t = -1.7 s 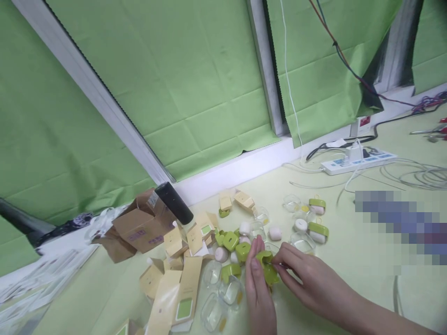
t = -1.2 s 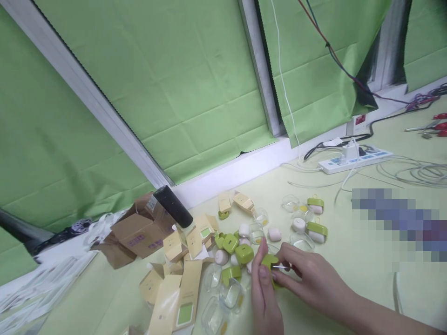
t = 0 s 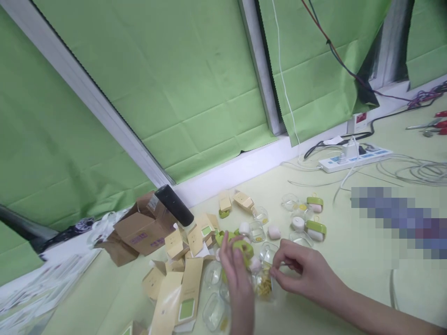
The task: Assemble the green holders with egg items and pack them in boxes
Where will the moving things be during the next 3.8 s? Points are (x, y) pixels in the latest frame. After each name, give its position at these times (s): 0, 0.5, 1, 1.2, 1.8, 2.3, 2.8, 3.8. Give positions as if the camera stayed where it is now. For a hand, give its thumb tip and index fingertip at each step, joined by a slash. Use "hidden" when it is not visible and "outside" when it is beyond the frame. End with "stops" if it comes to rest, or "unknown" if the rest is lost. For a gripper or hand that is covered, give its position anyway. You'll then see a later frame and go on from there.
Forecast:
small red-handled screwdriver: (285, 267) (282, 286) (305, 278) (319, 273) (275, 258) (284, 260) (295, 262) (288, 259)
green plastic holder: (238, 248) (241, 228) (244, 215) stops
green plastic holder: (316, 227) (316, 227) (317, 224) (294, 204) (256, 260) (265, 273) (262, 258) (270, 257)
white egg item: (315, 234) (315, 234) (306, 214) (302, 206) (264, 259) (269, 258) (274, 257) hidden
left hand: (233, 247)/(228, 232) (249, 209)/(246, 205) (341, 249)/(326, 225) (315, 213)/(300, 198) (270, 265)/(252, 246) (279, 274)/(266, 260) (279, 265)/(256, 245) (269, 261)/(266, 240)
right hand: (275, 271)/(277, 274) (271, 284)/(269, 283) (279, 284)/(277, 289) (309, 290)/(298, 266) (278, 258)/(283, 275) (271, 280)/(296, 287) (278, 284)/(268, 245) (281, 257)/(284, 265)

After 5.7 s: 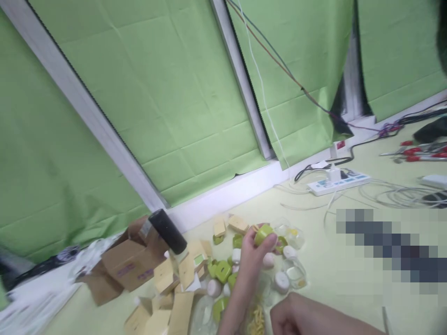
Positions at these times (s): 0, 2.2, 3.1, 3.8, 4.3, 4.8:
small red-handled screwdriver: hidden hidden hidden hidden (276, 291) (286, 297)
green plastic holder: (264, 235) (247, 318) (262, 323) (259, 301) (258, 287) (268, 300)
pale pink egg item: hidden (262, 310) hidden hidden (264, 246) (264, 246)
left hand: (274, 233)/(269, 228) (259, 319)/(247, 297) outside/(256, 307) unknown
right hand: outside (264, 296)/(277, 317) (266, 305)/(295, 330) (276, 251)/(284, 270) (274, 289)/(272, 298) (281, 302)/(285, 307)

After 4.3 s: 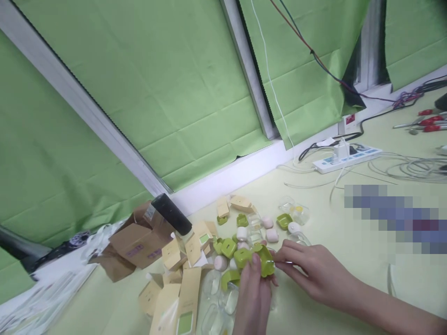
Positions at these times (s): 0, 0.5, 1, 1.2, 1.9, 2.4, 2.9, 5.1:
small red-handled screwdriver: (283, 263) (293, 268) (285, 275) (274, 281) hidden hidden hidden (314, 230)
green plastic holder: (264, 261) (274, 271) (221, 262) (210, 263) (326, 227) (324, 234) (234, 280) (246, 278)
clear container of yellow loops: (262, 294) (262, 294) (262, 294) (262, 294) (262, 298) (282, 289) (283, 296) (283, 296)
left hand: (254, 254)/(266, 247) (281, 270)/(264, 241) (218, 258)/(219, 243) (209, 256)/(211, 244) (262, 322)/(266, 285) (291, 288)/(290, 272) (225, 269)/(237, 261) (242, 269)/(248, 266)
right hand: (281, 261)/(279, 270) (288, 273)/(292, 277) (269, 278)/(290, 283) (274, 290)/(273, 289) (322, 243)/(323, 221) (324, 251)/(318, 230) (283, 280)/(286, 286) (288, 290)/(293, 296)

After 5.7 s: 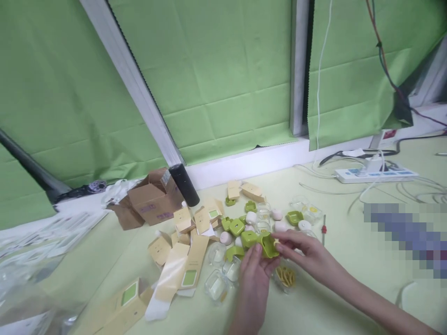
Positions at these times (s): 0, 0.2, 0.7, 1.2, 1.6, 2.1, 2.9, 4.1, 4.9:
green plastic holder: (294, 218) (294, 218) (294, 218) (294, 218) (294, 218) (294, 218) (259, 243) (271, 245) (278, 267)
green plastic holder: (269, 246) (276, 246) (276, 245) (279, 254) (285, 261) (318, 264) (324, 273) stops
small yellow loop: (277, 242) hidden hidden hidden (268, 262) hidden hidden hidden hidden
left hand: (261, 246)/(266, 241) (274, 251)/(270, 242) (277, 255)/(272, 245) (276, 258)/(269, 259) (269, 269)/(266, 265) (293, 299)/(289, 272) (243, 244)/(247, 230) (277, 256)/(275, 245) (275, 264)/(270, 262)
right hand: (277, 244)/(275, 244) (281, 248)/(281, 256) (280, 253)/(274, 262) (282, 253)/(278, 254) (282, 274)/(273, 252) (317, 257)/(309, 246) (275, 260)/(274, 263) (276, 248)/(275, 258) (283, 287)/(266, 252)

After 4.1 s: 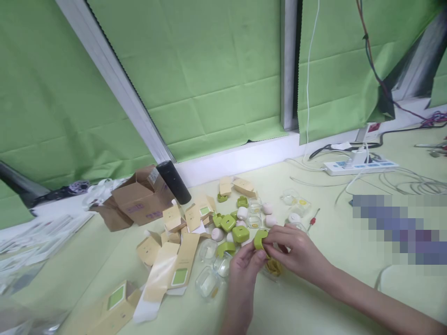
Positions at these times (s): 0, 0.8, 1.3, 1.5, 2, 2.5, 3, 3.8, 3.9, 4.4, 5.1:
green plastic holder: (261, 240) (267, 261) (339, 228) (334, 243) stops
green plastic holder: (240, 234) (240, 234) (240, 234) (240, 234) (242, 232) (246, 247) (246, 246) (244, 246) (240, 243) (244, 242) (261, 247)
small yellow loop: hidden hidden hidden hidden hidden hidden hidden (271, 246) (271, 233) (270, 230) (262, 245)
left hand: (265, 251)/(265, 240) (264, 259)/(260, 257) (253, 249)/(255, 251) (253, 249)/(255, 253) (242, 247)/(237, 240) (236, 243)/(243, 238) (236, 245)/(243, 243) (233, 244)/(239, 240) (230, 243)/(236, 237) (234, 242)/(239, 237) (254, 246)/(260, 246)
right hand: (265, 243)/(264, 253) (271, 281)/(255, 248) (329, 239)/(331, 220) (316, 235)/(314, 216) (242, 237)/(238, 232) (271, 263)/(274, 269) (274, 264)/(273, 271) (268, 241)/(269, 240) (269, 224)/(266, 224) (269, 226)/(270, 229) (271, 250)/(268, 260)

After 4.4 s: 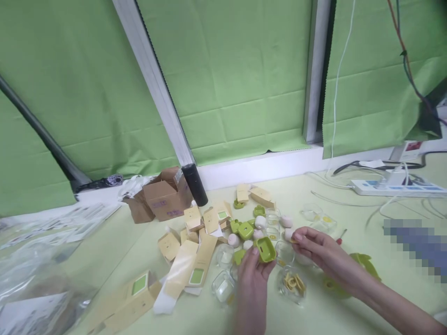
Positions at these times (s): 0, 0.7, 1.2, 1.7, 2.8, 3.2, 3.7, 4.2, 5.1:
green plastic holder: (265, 249) (284, 257) (284, 257) (279, 259) (290, 260) (294, 264) (308, 284) (376, 234) (375, 249)
green plastic holder: (245, 231) (245, 231) (245, 231) (245, 231) (245, 231) (245, 231) (245, 231) (245, 231) (272, 242)
small yellow loop: (293, 241) (285, 256) (288, 256) (293, 250) hidden hidden (290, 276) hidden hidden
left hand: (256, 248)/(260, 243) (277, 255)/(283, 256) (273, 253)/(280, 250) (267, 249)/(277, 249) (284, 258)/(290, 259) (287, 261)/(291, 263) (302, 278)/(291, 284) (272, 259)/(275, 259) (269, 244)/(269, 236)
right hand: (293, 237)/(293, 240) (295, 262)/(292, 272) (296, 260)/(287, 260) (290, 252)/(286, 249) (292, 261)/(286, 265) (294, 261)/(291, 266) (308, 304)/(294, 276) (361, 237)/(376, 240) (296, 245)/(288, 236)

